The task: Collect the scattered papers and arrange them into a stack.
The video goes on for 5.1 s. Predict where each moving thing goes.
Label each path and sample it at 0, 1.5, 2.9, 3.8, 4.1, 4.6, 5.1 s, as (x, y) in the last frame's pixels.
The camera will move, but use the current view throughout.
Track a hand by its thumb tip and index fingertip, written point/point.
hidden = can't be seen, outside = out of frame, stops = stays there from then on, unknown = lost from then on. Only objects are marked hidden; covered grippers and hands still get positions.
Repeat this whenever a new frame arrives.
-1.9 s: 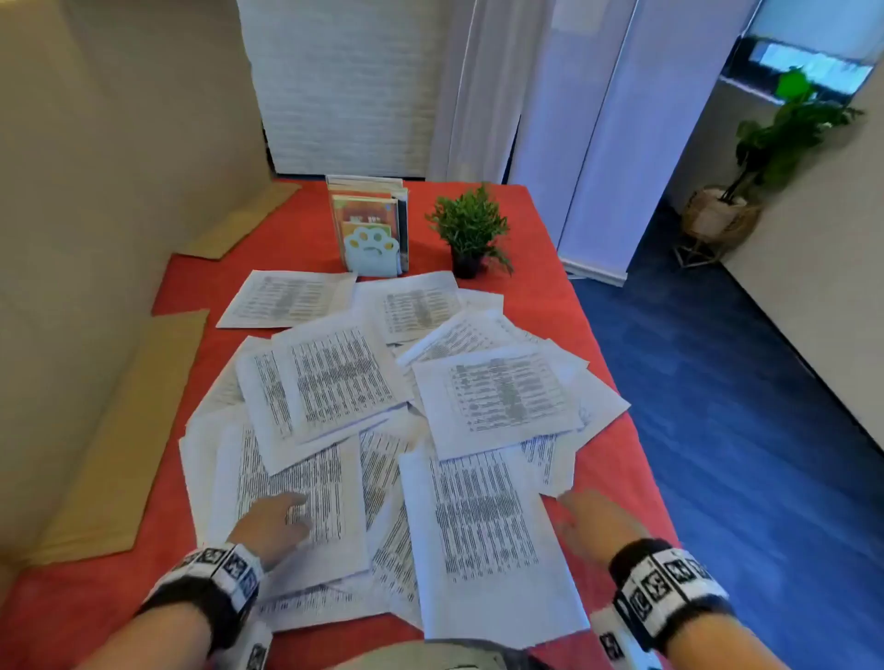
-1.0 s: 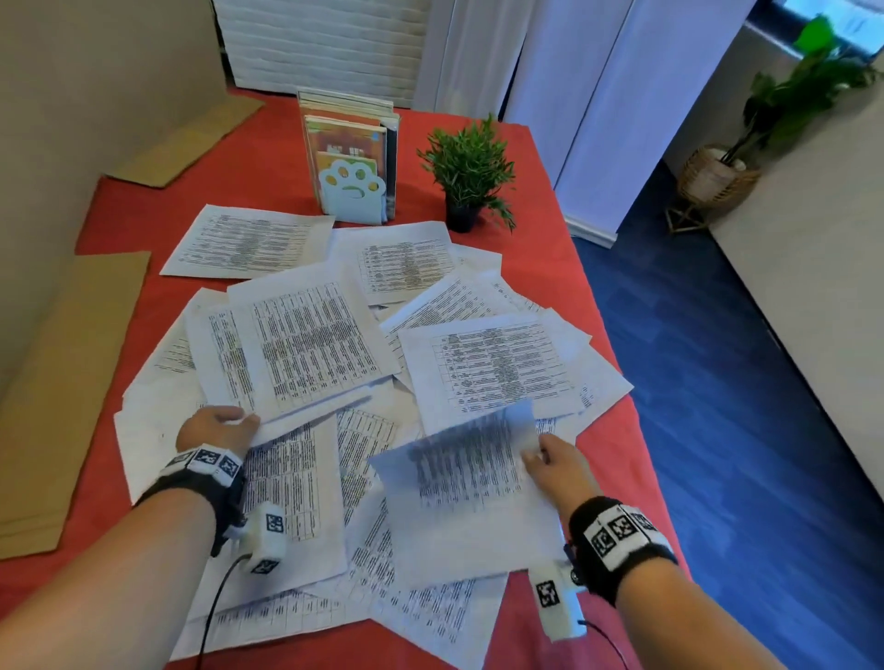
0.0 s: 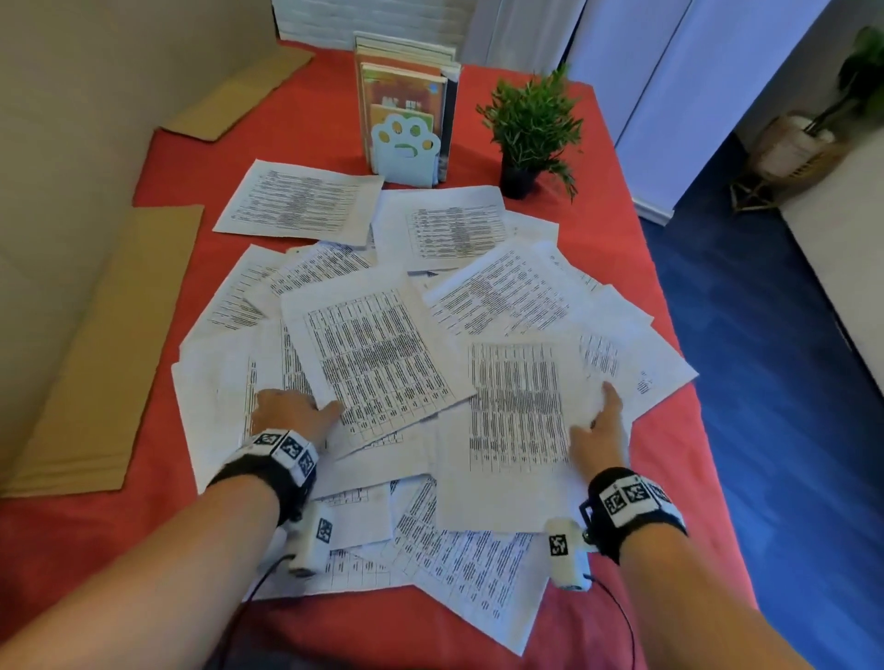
stack of printed papers: (514, 428) (428, 453) (372, 466) (361, 480) (364, 444) (387, 366) (397, 400)
left hand: (348, 397)/(324, 434) (287, 475)/(304, 462) (247, 493)/(262, 500) (300, 503)/(291, 457) (300, 475)/(294, 439) (334, 415)/(326, 371) (329, 404)/(281, 339)
right hand: (583, 431)/(604, 385) (499, 463)/(494, 448) (453, 451)/(452, 450) (442, 485)/(453, 421) (438, 469)/(451, 417) (467, 420)/(485, 363) (466, 444)/(490, 373)

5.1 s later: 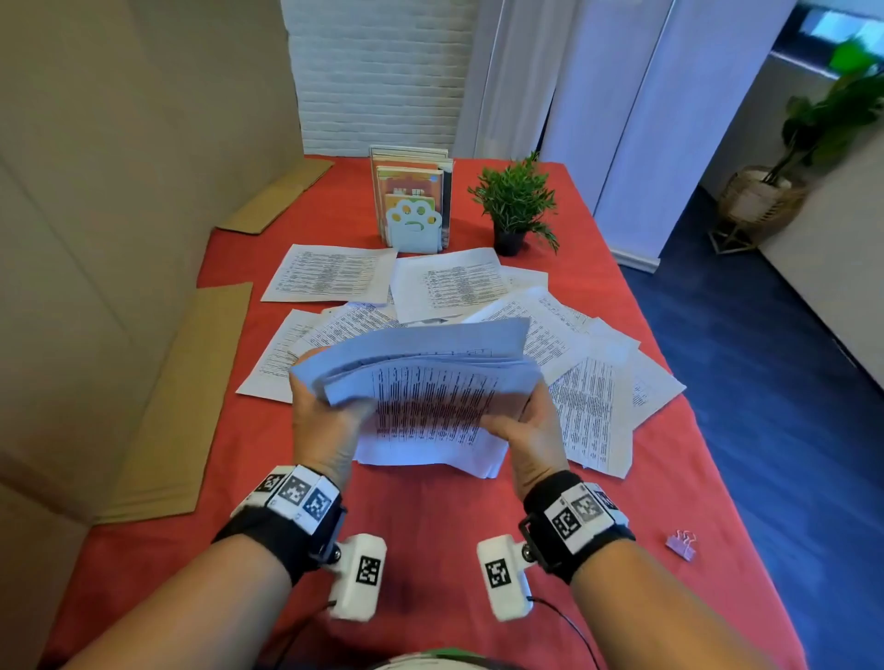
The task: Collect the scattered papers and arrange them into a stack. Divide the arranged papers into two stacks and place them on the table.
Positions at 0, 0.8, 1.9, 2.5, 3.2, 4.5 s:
stack of printed papers: (425, 398) (426, 407) (423, 405) (426, 409) (381, 401) (333, 405)
stack of printed papers: (550, 345) (550, 345) (550, 345) (550, 345) (550, 345) (439, 380)
left hand: (373, 405)/(337, 356) (376, 389)/(366, 362) (367, 358)/(337, 346) (383, 438)/(383, 413) (345, 431)/(339, 423) (308, 441)/(299, 436)
right hand: (482, 425)/(495, 371) (509, 384)/(510, 312) (462, 432)/(465, 409) (455, 433)/(463, 438) (597, 416)/(621, 397) (496, 406)/(489, 375)

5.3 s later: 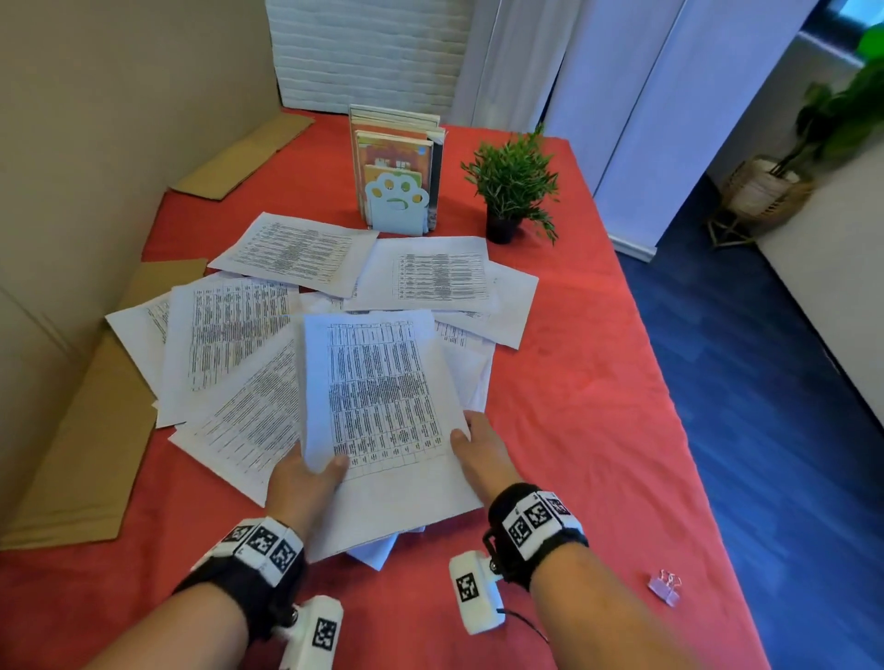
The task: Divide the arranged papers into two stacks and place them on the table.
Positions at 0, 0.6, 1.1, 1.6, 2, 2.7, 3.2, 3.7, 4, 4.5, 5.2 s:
stack of printed papers: (384, 421) (586, 399) (603, 409) stops
stack of printed papers: (262, 407) (262, 407) (332, 412) (325, 400) (321, 418) (327, 508) (343, 512) (333, 490) (334, 490) (354, 484) (373, 494)
left hand: (344, 456)/(333, 453) (330, 440)/(294, 419) (249, 438)/(235, 466) (219, 402)/(159, 398) (220, 421)/(187, 397) (220, 517)/(198, 475) (249, 487)/(238, 496) (192, 490)/(180, 504) (202, 500)/(189, 486) (178, 493)/(178, 487) (240, 474)/(234, 479)
right hand: (455, 431)/(453, 417) (664, 426)/(658, 408) (567, 396)/(559, 372) (459, 387)/(484, 360) (455, 407)/(444, 366) (462, 442)/(464, 428) (472, 483)/(470, 489) (461, 473)/(470, 466) (463, 484)/(463, 470) (495, 453)/(492, 430) (493, 466)/(486, 465)

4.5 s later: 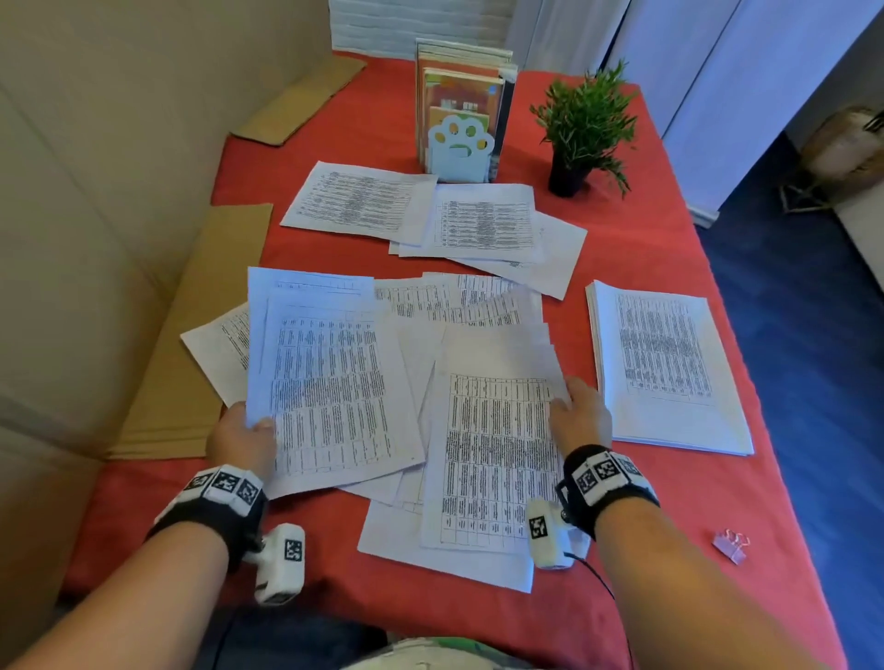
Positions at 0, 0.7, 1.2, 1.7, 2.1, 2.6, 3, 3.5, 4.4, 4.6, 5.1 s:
stack of printed papers: (428, 421) (446, 431) (435, 401) (457, 443) (463, 452) (461, 438) (476, 427) (478, 415) (491, 431) (493, 416) (442, 435)
left hand: (263, 420)/(261, 415) (316, 408)/(311, 412) (261, 398)/(260, 384) (314, 394)/(311, 397) (288, 443)/(281, 391) (334, 433)/(301, 365) (318, 416)/(306, 405) (329, 391)/(335, 395) (234, 431)/(233, 424) (225, 433)/(220, 426) (391, 418)/(375, 407)
right hand: (562, 403)/(558, 381) (559, 416)/(552, 414) (544, 372)/(546, 374) (522, 422)/(546, 373) (539, 439)/(534, 431) (544, 422)/(537, 405) (565, 407)/(555, 391) (550, 380)/(547, 390) (555, 399)/(548, 391) (551, 388)/(545, 377) (504, 387)/(500, 378)

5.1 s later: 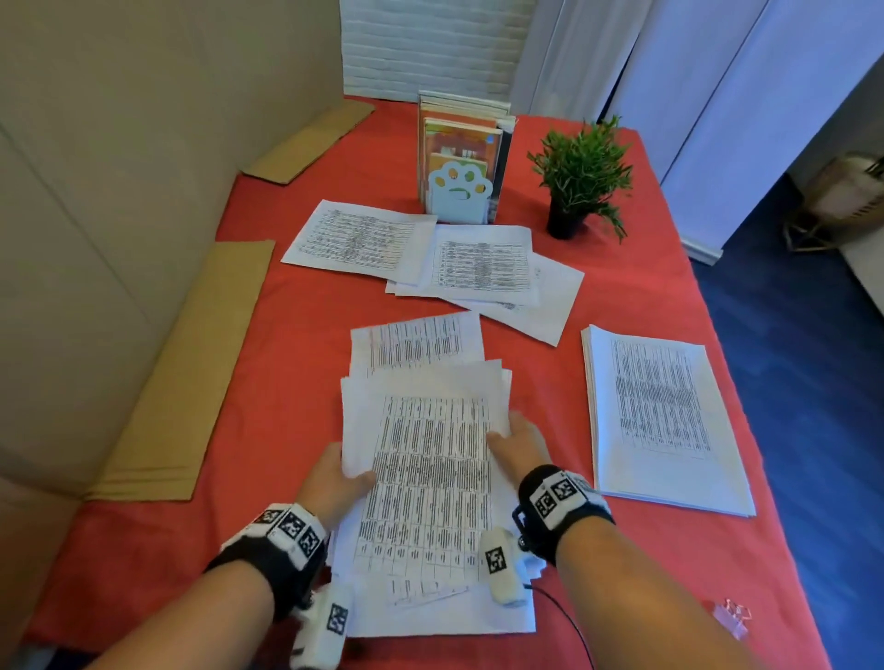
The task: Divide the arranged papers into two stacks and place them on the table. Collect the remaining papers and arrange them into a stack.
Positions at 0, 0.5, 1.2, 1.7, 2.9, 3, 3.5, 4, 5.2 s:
stack of printed papers: (428, 483) (427, 465) (412, 444) (405, 423) (387, 438) (381, 451) (396, 452) (418, 465) (429, 475)
left hand: (375, 465)/(360, 453) (340, 379)/(331, 353) (366, 377)/(359, 353) (334, 388)/(323, 357) (314, 411)/(300, 362) (315, 406)/(298, 365) (309, 429)/(287, 400) (342, 448)/(322, 423) (365, 457)/(346, 431)
right hand: (493, 436)/(490, 425) (483, 339)/(473, 320) (450, 342)/(443, 333) (435, 355)/(413, 349) (404, 341)/(395, 341) (397, 390)/(386, 387) (437, 415)/(422, 394) (491, 457)/(489, 423) (504, 483)/(510, 440)

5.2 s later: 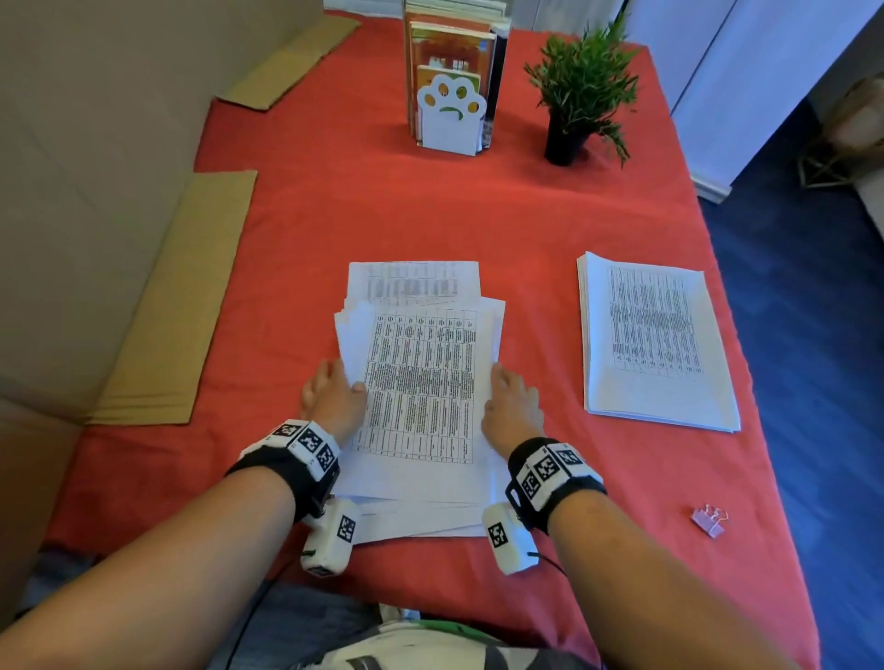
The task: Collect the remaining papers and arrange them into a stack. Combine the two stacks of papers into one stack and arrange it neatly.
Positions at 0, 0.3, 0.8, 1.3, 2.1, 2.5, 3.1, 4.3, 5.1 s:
stack of printed papers: (421, 398) (422, 395) (422, 383) (453, 321) (455, 328) (456, 330) (457, 331) (454, 332) (500, 361)
left hand: (357, 381)/(338, 358) (344, 377)/(329, 372) (365, 377)/(355, 369) (400, 335)/(358, 287) (369, 268)/(333, 241) (378, 285)/(320, 247) (357, 219)/(335, 219) (378, 320)/(369, 287) (437, 365)/(428, 350)
right hand: (495, 404)/(502, 364) (499, 404)/(515, 366) (500, 403)/(484, 364) (506, 350)/(554, 282) (556, 323)/(595, 218) (537, 349)/(570, 267) (508, 351)/(516, 326) (517, 343)/(528, 310) (604, 381)/(590, 371)

